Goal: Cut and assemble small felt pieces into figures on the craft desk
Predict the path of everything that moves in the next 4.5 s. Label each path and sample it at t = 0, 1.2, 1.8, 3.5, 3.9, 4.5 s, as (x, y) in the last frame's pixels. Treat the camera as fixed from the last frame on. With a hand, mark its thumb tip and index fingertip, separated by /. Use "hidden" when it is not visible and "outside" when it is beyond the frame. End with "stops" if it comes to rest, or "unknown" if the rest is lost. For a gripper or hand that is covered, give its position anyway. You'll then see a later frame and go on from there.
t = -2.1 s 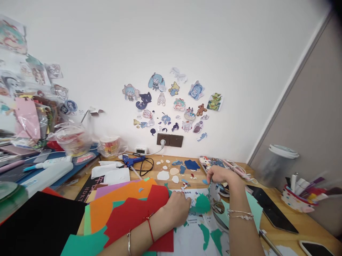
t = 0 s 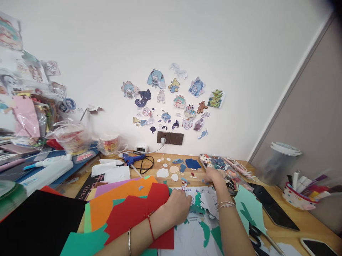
right hand: (204, 175)/(207, 174) (196, 170)/(198, 169) (193, 174)/(195, 174) (194, 177)/(196, 177) (194, 173)/(195, 173) (191, 175)/(192, 175)

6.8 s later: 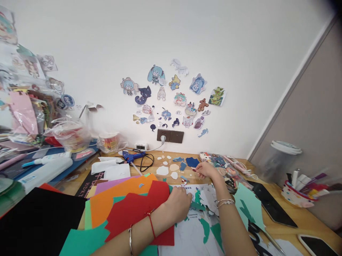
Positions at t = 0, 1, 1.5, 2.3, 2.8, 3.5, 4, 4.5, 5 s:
right hand: (194, 170)/(195, 172) (194, 171)/(195, 172) (194, 172)/(194, 173) (191, 173)/(193, 174) (190, 176)/(191, 175) (191, 174)/(193, 174) (190, 170)/(192, 170) (190, 172)/(191, 172) (189, 173)/(190, 172)

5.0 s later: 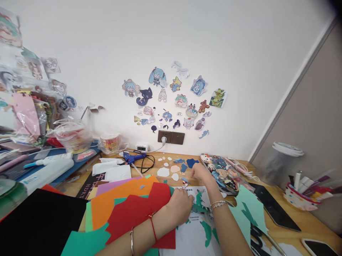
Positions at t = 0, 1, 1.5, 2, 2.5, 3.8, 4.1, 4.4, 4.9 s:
right hand: (190, 175)/(191, 174) (182, 174)/(183, 174) (180, 174)/(182, 174) (180, 174)/(181, 173) (182, 171)/(184, 171) stops

